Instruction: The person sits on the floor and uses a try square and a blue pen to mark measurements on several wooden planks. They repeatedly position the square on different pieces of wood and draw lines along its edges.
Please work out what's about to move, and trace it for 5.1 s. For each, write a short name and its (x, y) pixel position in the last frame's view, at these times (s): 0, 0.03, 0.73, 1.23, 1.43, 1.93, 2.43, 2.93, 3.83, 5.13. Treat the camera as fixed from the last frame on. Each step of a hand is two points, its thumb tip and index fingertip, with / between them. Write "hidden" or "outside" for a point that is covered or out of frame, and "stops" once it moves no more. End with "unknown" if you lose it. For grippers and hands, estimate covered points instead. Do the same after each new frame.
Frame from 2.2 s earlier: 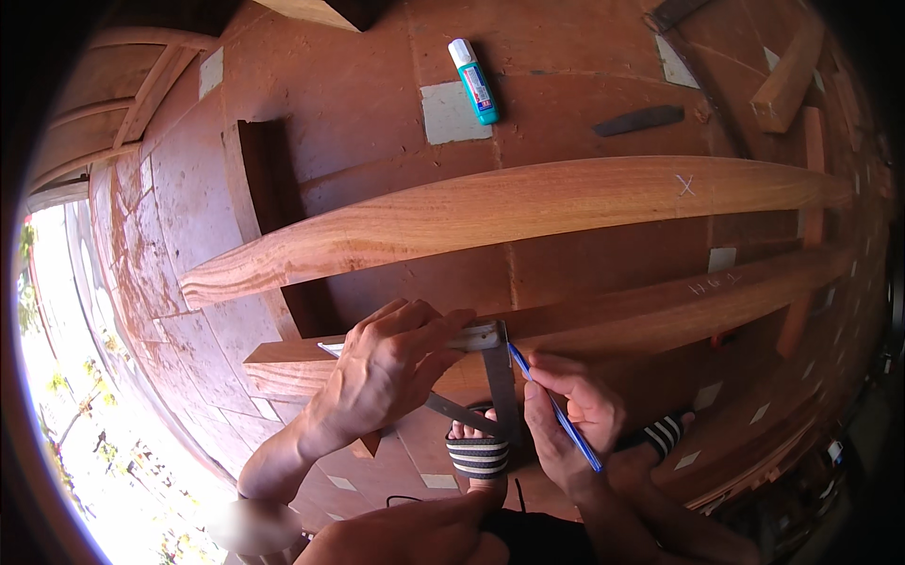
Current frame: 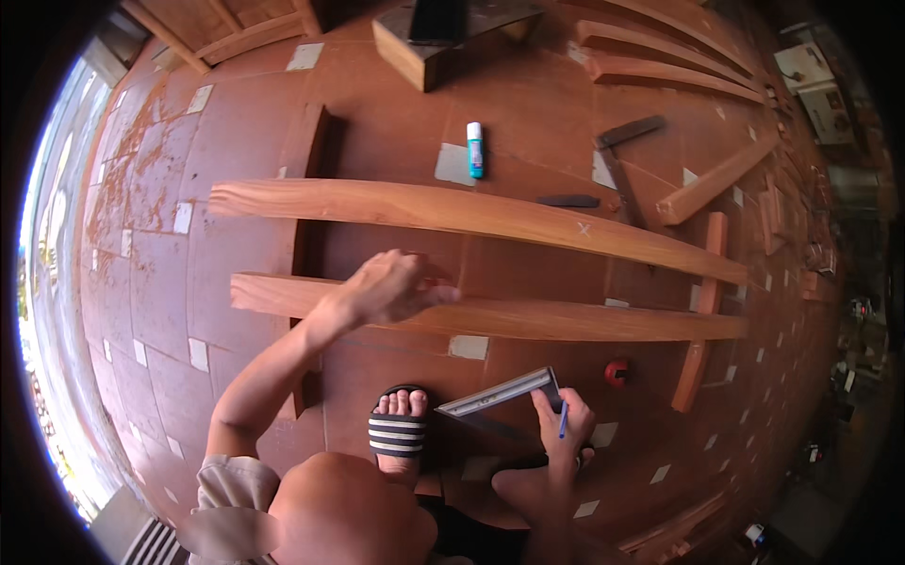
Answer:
blue pen: (563, 420) (561, 418) (585, 400) (641, 331) (639, 333) (667, 265) (642, 260) (529, 357) (554, 176) (403, 94)
metal triangular try square: (512, 405) (514, 405) (516, 382) (516, 382) (516, 382) (516, 382) (516, 382) (515, 382) (506, 211) (499, 209)
long wooden plank marked HG1: (516, 318) (516, 318) (505, 324) (474, 313) (481, 319) (500, 221) (498, 209) (427, 205) stops
left hand: (456, 300)/(449, 279) (441, 293)/(434, 271) (389, 342)/(373, 301) (413, 347)/(398, 302) (409, 349)/(395, 305) (378, 241)/(374, 184) (388, 223)/(386, 165) (389, 325)/(375, 300) (444, 332)/(443, 322) (521, 257)/(509, 276)
right hand: (533, 387)/(548, 398) (533, 387)/(547, 396) (586, 374)/(596, 364) (622, 360)/(630, 312) (619, 360)/(626, 321) (642, 286)/(655, 243) (612, 270)/(622, 242) (523, 360)/(521, 350) (533, 193)/(527, 164) (365, 127)/(365, 127)

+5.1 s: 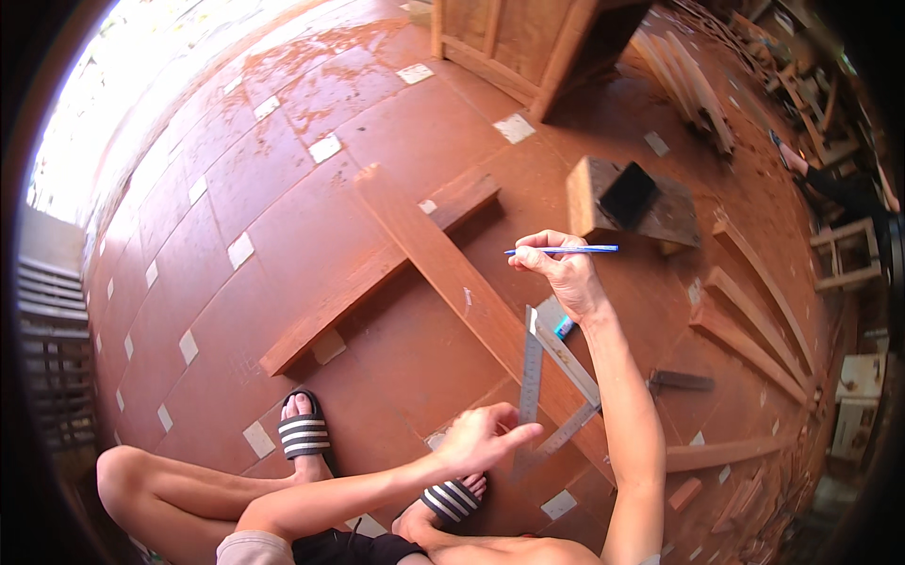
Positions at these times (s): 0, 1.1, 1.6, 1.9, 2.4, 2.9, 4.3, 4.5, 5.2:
blue pen: (563, 250) (449, 161) (516, 171) (606, 369) (589, 385) (588, 386) (526, 299) (518, 298) (532, 272)
metal triangular try square: (552, 384) (551, 406) (557, 397) (553, 392) (545, 390) (543, 387) (547, 400) (547, 402) (548, 394)
left hand: (538, 429)/(516, 430) (545, 400)/(536, 413) (541, 401)/(540, 417) (534, 398)/(537, 414) (532, 389)/(529, 407) stops
right hand: (518, 250)/(517, 247) (409, 179)/(422, 191) (470, 177)/(473, 190) (570, 343)/(578, 322) (554, 366)/(566, 343) (553, 369)/(564, 342) (515, 332)/(528, 318) (515, 328)/(526, 314) (519, 308)/(533, 297)

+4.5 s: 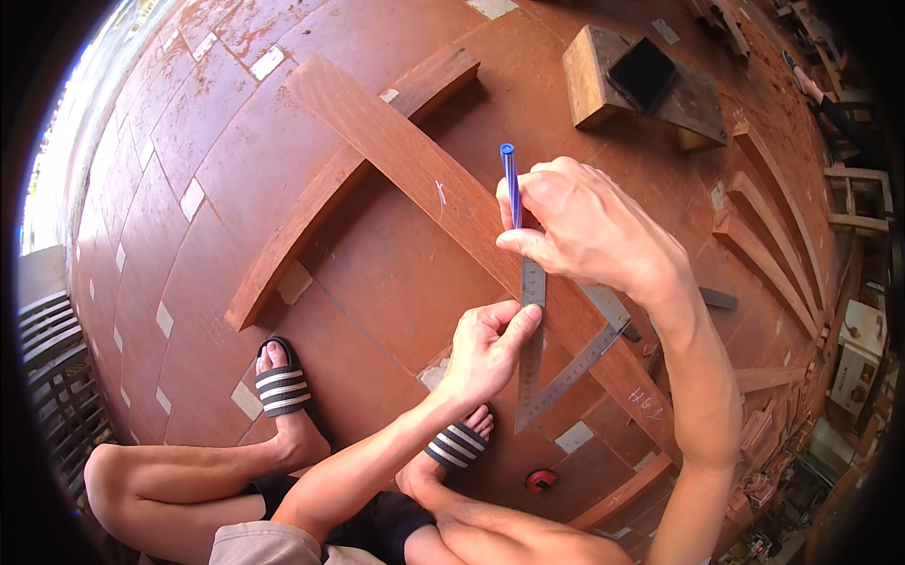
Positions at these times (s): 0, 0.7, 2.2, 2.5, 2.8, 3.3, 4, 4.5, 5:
blue pen: (512, 192) (528, 155) (610, 275) (611, 276) (610, 277) (541, 226) (500, 236) (512, 227) (518, 234)
metal triangular try square: (559, 328) (559, 317) (555, 306) (554, 308) (550, 309) (550, 321) (546, 330) stops
right hand: (511, 233)/(524, 212) (514, 205)/(533, 188) (566, 267)/(574, 234) (563, 269)/(571, 233) (563, 270)/(572, 232) (514, 272)/(533, 265) (503, 272)/(522, 253) (510, 265)/(525, 252) (510, 268)/(525, 254)

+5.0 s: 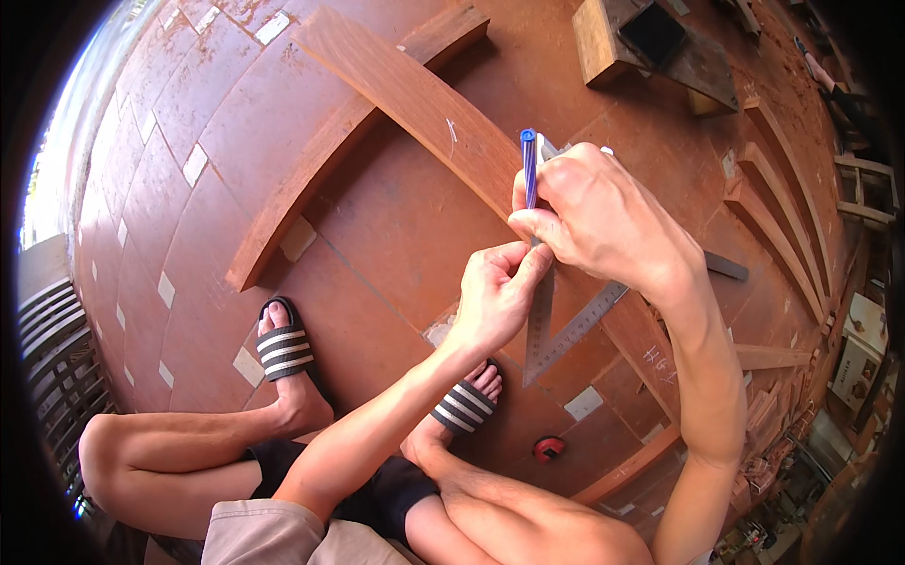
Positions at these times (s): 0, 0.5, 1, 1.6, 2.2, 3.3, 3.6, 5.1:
blue pen: (530, 175) (572, 152) (722, 189) (736, 35) (527, 322) (515, 272) (519, 266) (506, 269)
metal triangular try square: (561, 280) (570, 266) (651, 175) outside (451, 146) (469, 163) (468, 163) (459, 164)
left hand: (548, 246)/(544, 279) (545, 246)/(544, 282) (595, 113)/(598, 160) outside (479, 137)/(505, 131) (487, 151)/(521, 146) stops
right hand: (523, 210)/(538, 196) (537, 181)/(552, 169) (686, 137)/(678, 115) outside (551, 275)/(563, 264) (528, 230)/(552, 229) (532, 227)/(552, 225) (515, 225)/(535, 226)

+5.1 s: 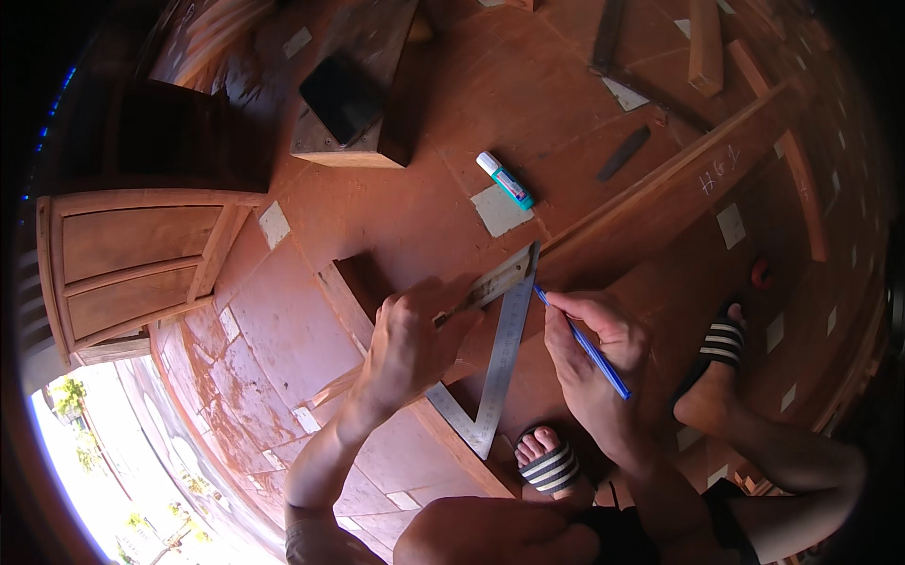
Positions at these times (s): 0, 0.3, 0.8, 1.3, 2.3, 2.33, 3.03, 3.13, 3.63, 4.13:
blue pen: (581, 340) (586, 344) (613, 295) (649, 358) (592, 356) (590, 355) (580, 361) (572, 381) (690, 343) (887, 313)
metal triangular try square: (478, 346) (478, 347) (478, 345) (480, 342) (483, 345) (483, 346) (483, 343) (483, 342) (480, 339) (424, 320)
left hand: (474, 316)/(468, 278) (473, 313)/(476, 273) (472, 312)/(470, 273) (468, 304)/(469, 264) (476, 307)/(479, 267) (477, 307)/(480, 267) (478, 303)/(479, 264) (480, 303)/(481, 263) (475, 302)/(474, 260) (413, 271)/(411, 237)
right hand: (545, 319)/(550, 298) (544, 328)/(550, 314) (568, 276)/(569, 268) (614, 335)/(611, 323) (550, 338)/(557, 321) (548, 337)/(555, 319) (544, 340)/(549, 326) (541, 362)/(546, 351) (648, 329)/(648, 321) (870, 294)/(868, 289)

